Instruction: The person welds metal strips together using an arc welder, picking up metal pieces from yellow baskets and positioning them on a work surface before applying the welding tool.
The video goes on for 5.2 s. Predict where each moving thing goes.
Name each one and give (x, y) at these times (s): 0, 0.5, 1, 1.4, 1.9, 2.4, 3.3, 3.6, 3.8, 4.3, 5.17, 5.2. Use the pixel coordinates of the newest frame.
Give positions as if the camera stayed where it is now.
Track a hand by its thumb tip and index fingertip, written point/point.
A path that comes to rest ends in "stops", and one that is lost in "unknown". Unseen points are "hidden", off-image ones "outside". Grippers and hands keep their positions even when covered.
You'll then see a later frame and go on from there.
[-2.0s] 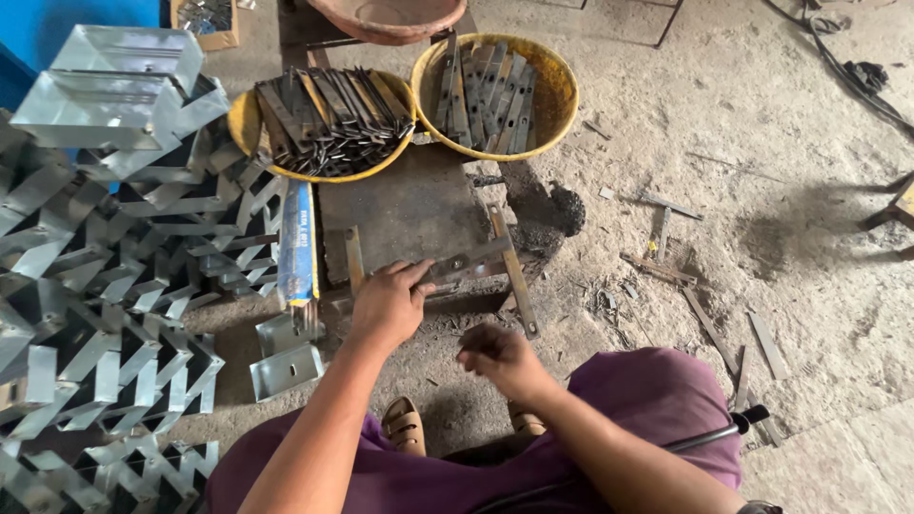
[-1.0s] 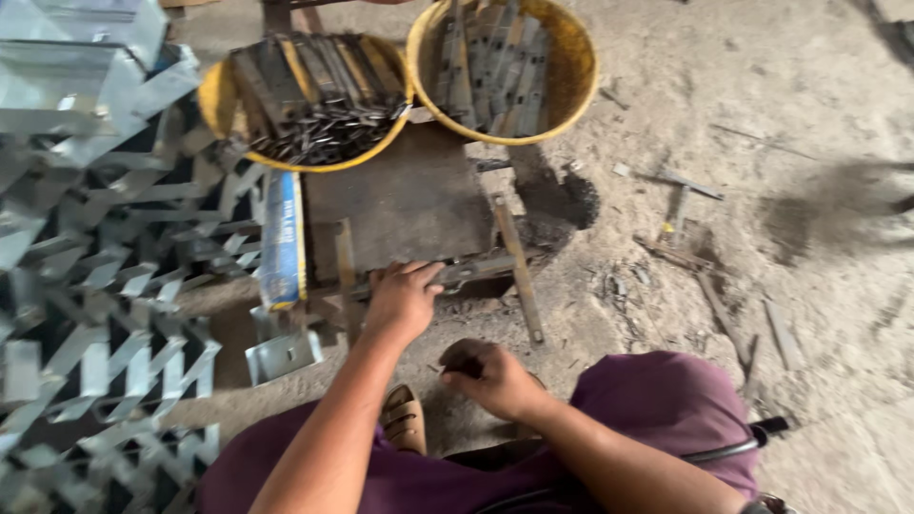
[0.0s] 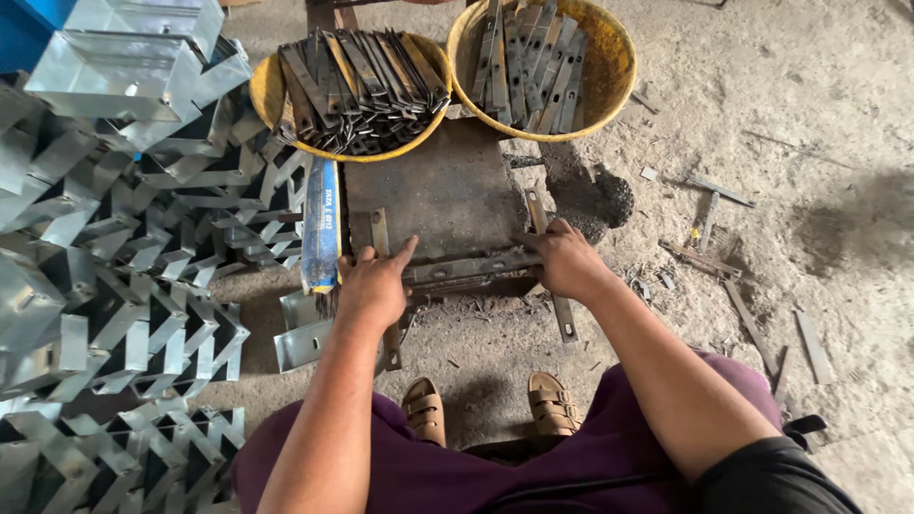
black welding electrode holder with rod and cable: (805, 427) (805, 427) (805, 427) (809, 449) outside (837, 428) (790, 405) (791, 401) (792, 397) (794, 397) (784, 394) (783, 394)
left hand: (408, 293)/(414, 239) (406, 295)/(411, 238) (471, 322)/(469, 269) (483, 322)/(476, 277) (480, 326)/(471, 276) (476, 323)/(467, 271) stops
right hand: (527, 272)/(514, 232) (526, 274)/(515, 233) (729, 289)/(753, 255) (799, 436)/(771, 459) outside (730, 407)/(820, 355) (695, 396)/(749, 351) (696, 393)/(744, 354) (700, 393)/(747, 349) (698, 389)/(741, 351) (696, 393)/(754, 340) (696, 393)/(757, 339)

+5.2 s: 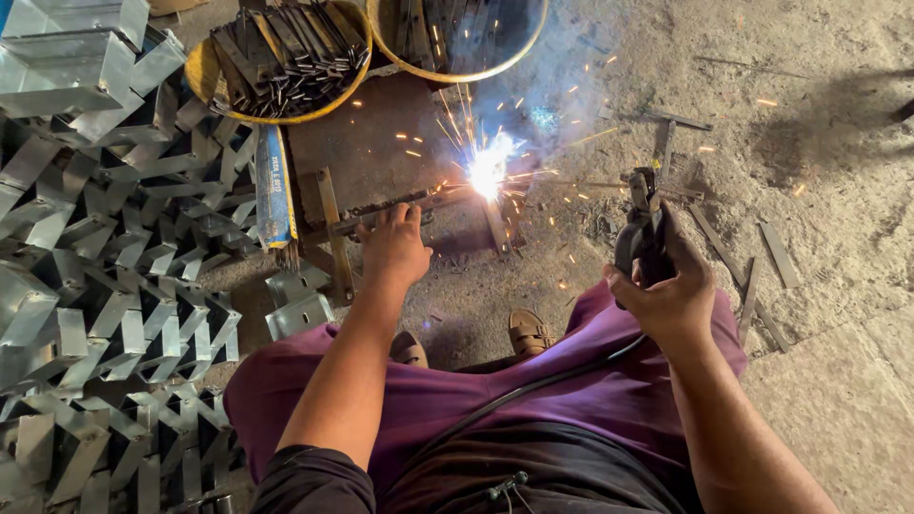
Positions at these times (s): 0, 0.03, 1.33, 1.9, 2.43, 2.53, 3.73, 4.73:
black welding electrode holder with rod and cable: (644, 231) (644, 232) (608, 225) (308, 393) (279, 382) (278, 383) (265, 392) (270, 384)
right hand: (612, 271)/(654, 213) (612, 271)/(656, 211) (565, 265)/(596, 202) (334, 423)/(280, 385) (315, 413)/(255, 372) (316, 414)/(254, 370) (293, 412)/(244, 379) (296, 402)/(250, 368)

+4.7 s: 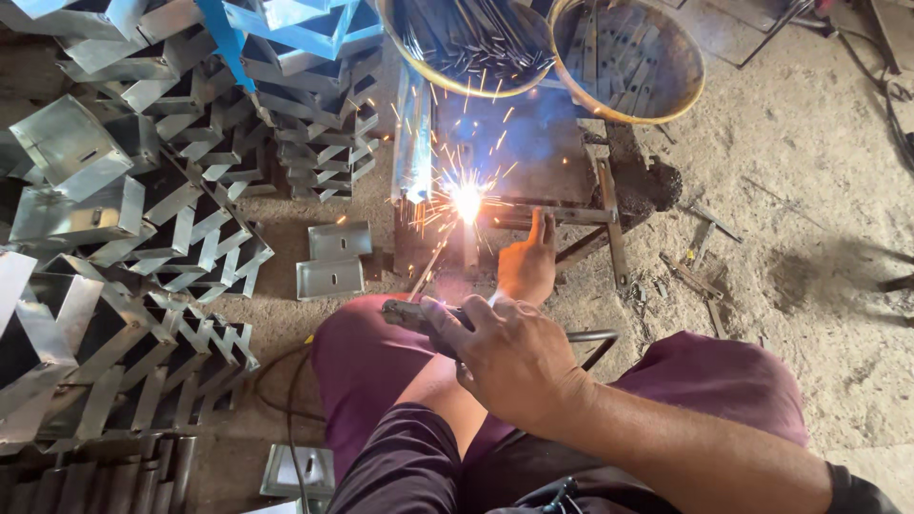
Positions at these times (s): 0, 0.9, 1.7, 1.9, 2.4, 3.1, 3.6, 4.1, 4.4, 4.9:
black welding electrode holder with rod and cable: (446, 328) (747, 289) (747, 297) (709, 291) (679, 292) (676, 293) (683, 291) (675, 291) (721, 283) (727, 288)
grey perforated metal strip: (538, 213) (534, 219) (540, 209) (516, 172) (502, 151) (523, 150) (519, 148) (528, 149) (523, 155) (542, 171)
flat rusty metal strip with end holes: (468, 211) (464, 212) (489, 199) (536, 226) (528, 220) (541, 216) (536, 214) (543, 213) (540, 215) (460, 114)
flat rusty metal strip with end holes: (613, 221) (610, 231) (610, 202) (511, 121) (490, 110) (518, 109) (514, 106) (527, 106) (522, 109) (623, 226)
left hand: (538, 259)/(542, 214) (539, 240)/(538, 225) (549, 205)/(550, 188) (522, 186)/(526, 174) (510, 172)/(512, 162) (531, 166)/(527, 155) (524, 172)/(513, 159) (534, 171)/(520, 157) (530, 169)/(531, 161) (535, 180)/(557, 182)
right hand: (465, 356)/(433, 305) (745, 280)/(756, 268) (730, 290)/(755, 279) (681, 301)/(717, 268) (651, 310)/(695, 262) (651, 308)/(692, 262) (657, 309)/(697, 263) (649, 311)/(688, 263) (690, 289)/(726, 258) (703, 287)/(728, 276)

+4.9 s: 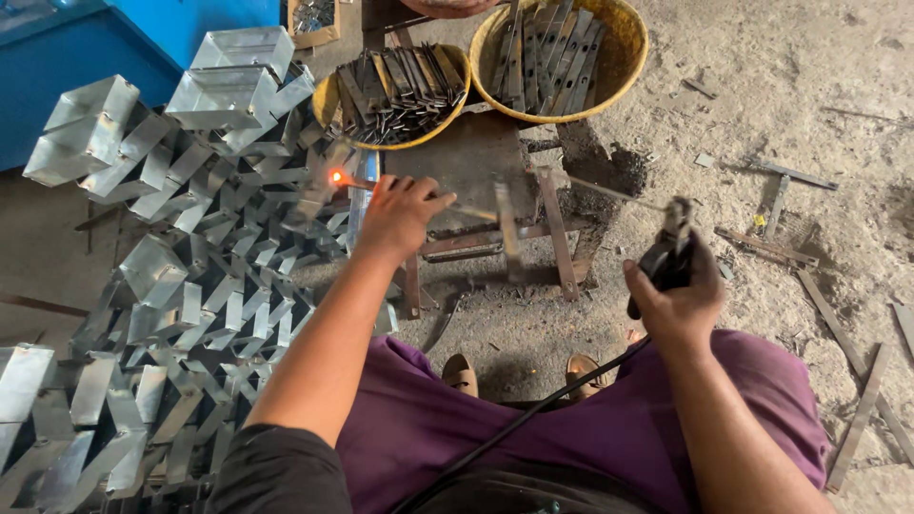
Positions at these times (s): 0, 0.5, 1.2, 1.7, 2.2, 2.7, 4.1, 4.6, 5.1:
black welding electrode holder with rod and cable: (664, 257) (603, 283) (608, 279) (608, 277) (611, 275) (611, 275) (839, 490) outside (834, 496)
grey perforated metal strip: (421, 200) (438, 181) (439, 176) (435, 174) (434, 173) (434, 173) (468, 224) (826, 188) (826, 188)
flat rusty metal strip with end holes: (324, 183) (384, 142) (390, 138) (382, 138) (382, 138) (384, 137) (394, 180) (825, 147) (825, 147)
flat rusty metal strip with end holes: (507, 228) (489, 225) (491, 222) (490, 222) (490, 223) (488, 226) (552, 291) (826, 234) (826, 234)
left hand: (422, 208)/(449, 202) (460, 198)/(456, 200) (460, 198)/(459, 197) (466, 196)/(462, 194) (460, 193)/(457, 192) (463, 194)/(459, 197) (524, 269)/(543, 254) (741, 252)/(746, 226) (510, 293)/(504, 276)
right hand: (629, 265)/(669, 241) (577, 307)/(607, 247) (576, 302)/(610, 246) (580, 301)/(614, 246) (589, 292)/(611, 249) (580, 301)/(608, 246) (831, 478)/(775, 466) (858, 504)/outside (863, 347)/(870, 361)

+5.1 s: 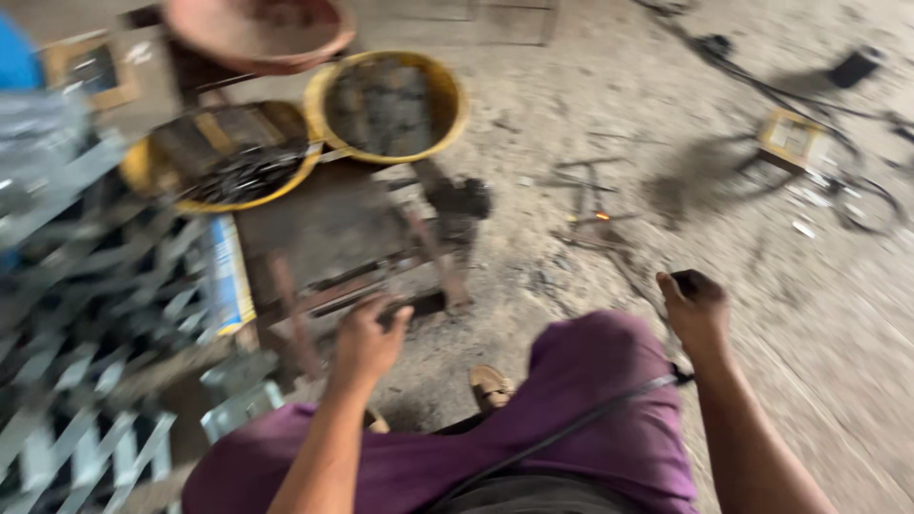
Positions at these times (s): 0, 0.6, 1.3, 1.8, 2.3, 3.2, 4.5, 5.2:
yellowish metal strip with end holes: hidden hidden hidden hidden hidden (374, 288) (307, 307) (307, 307)
grey and yellow metal strip with end holes: hidden hidden hidden hidden hidden (392, 291) (428, 267) (423, 271)
left hand: (408, 310)/(398, 296) (425, 311)/(416, 302) (418, 301)/(418, 295) (423, 301)/(421, 292) (423, 303)/(421, 293) (408, 307)/(394, 300) (325, 325)/(299, 314) (328, 326)/(300, 315)
right hand: (659, 276)/(664, 286) (351, 239)/(360, 228) (280, 161)/(270, 143) (279, 160)/(267, 143) (270, 153)/(260, 134) (441, 336)/(439, 320) (427, 328)/(424, 316) (424, 331)/(423, 319)

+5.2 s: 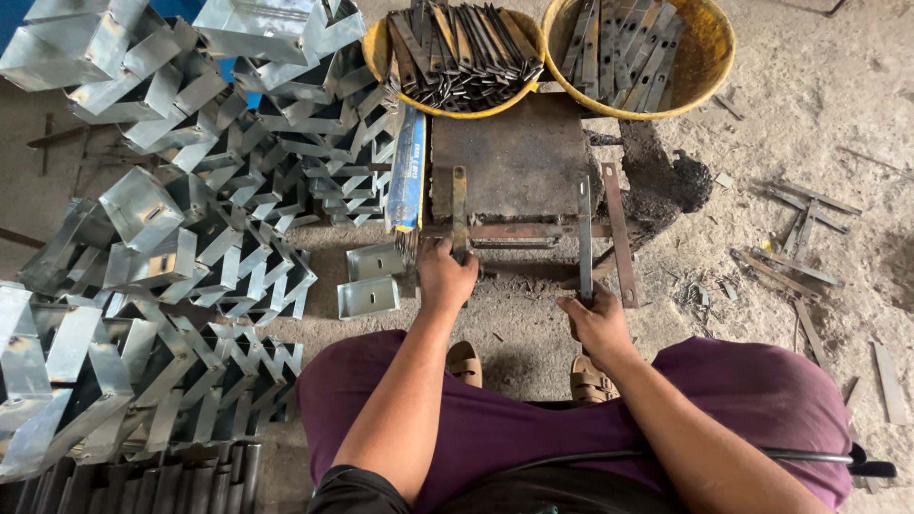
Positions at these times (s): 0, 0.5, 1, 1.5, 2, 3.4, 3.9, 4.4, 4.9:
yellowish metal strip with end holes: (460, 228) (463, 233) (462, 232) (460, 232) (446, 230) (435, 244) stops
grey and yellow metal strip with end holes: (586, 243) (587, 237) (576, 242) (591, 233) (637, 207) (614, 229) (616, 236) (627, 236) (642, 227)
grey perforated metal strip: (591, 49) (591, 49) (591, 49) (591, 49) (591, 49) (591, 49) (591, 49) (591, 49) (610, 60)
left hand: (472, 255)/(451, 233) (469, 241)/(439, 223) (470, 252)/(453, 225) (471, 251)/(453, 225) (467, 256)/(453, 232) (450, 237)/(431, 224) (442, 236)/(422, 222) (483, 206)/(466, 188) (629, 110)/(606, 111)
right hand: (561, 300)/(563, 289) (577, 293)/(574, 269) (572, 297)/(573, 291) (585, 287)/(588, 269) (633, 253)/(635, 236) (610, 263)/(622, 243) (634, 245)/(639, 227) (624, 252)/(650, 222) (637, 264)/(652, 233)

